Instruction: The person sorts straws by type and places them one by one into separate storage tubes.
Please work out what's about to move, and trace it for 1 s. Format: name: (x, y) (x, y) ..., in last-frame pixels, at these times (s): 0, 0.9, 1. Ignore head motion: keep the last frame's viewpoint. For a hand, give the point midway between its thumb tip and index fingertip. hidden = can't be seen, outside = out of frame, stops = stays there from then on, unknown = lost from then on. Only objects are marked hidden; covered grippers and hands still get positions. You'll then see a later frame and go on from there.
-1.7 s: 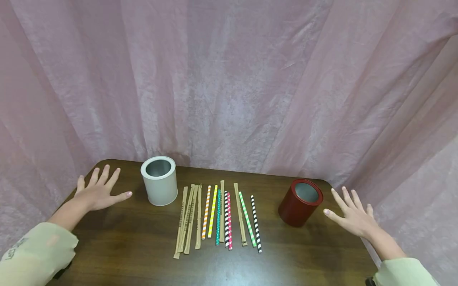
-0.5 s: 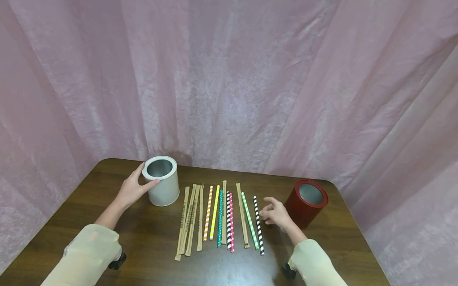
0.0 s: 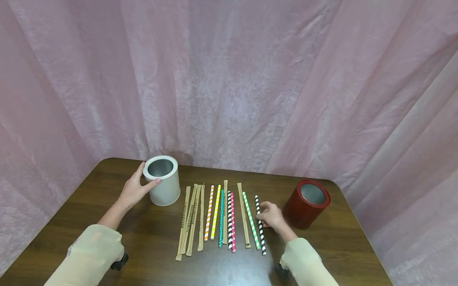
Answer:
black-and-white striped straw: (260, 224) (251, 206) (246, 201)
right hand: (256, 210) (247, 195) (244, 189)

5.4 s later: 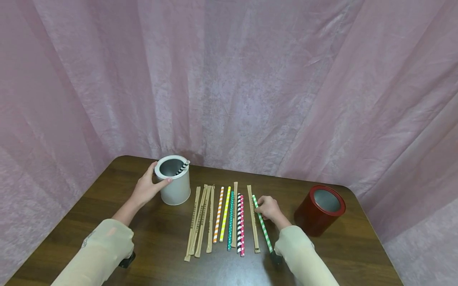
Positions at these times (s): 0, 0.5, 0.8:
light green striped straw: (263, 223) (260, 215) (252, 202)
right hand: (253, 207) (251, 197) (249, 184)

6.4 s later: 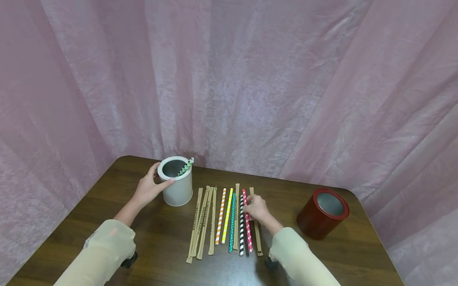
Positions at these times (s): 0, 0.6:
pink patterned straw: (248, 220) (242, 202)
right hand: (243, 204) (239, 185)

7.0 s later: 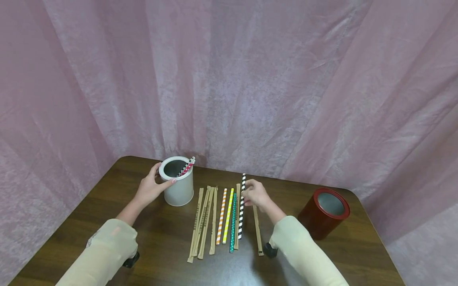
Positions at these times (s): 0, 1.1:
black-and-white striped straw: (242, 207) (219, 160)
right hand: (241, 189) (227, 150)

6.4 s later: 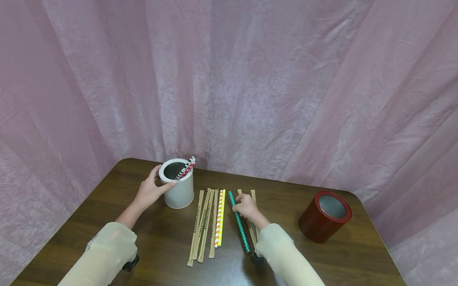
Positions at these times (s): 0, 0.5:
teal dotted straw: (239, 221) (239, 203)
right hand: (232, 203) (234, 186)

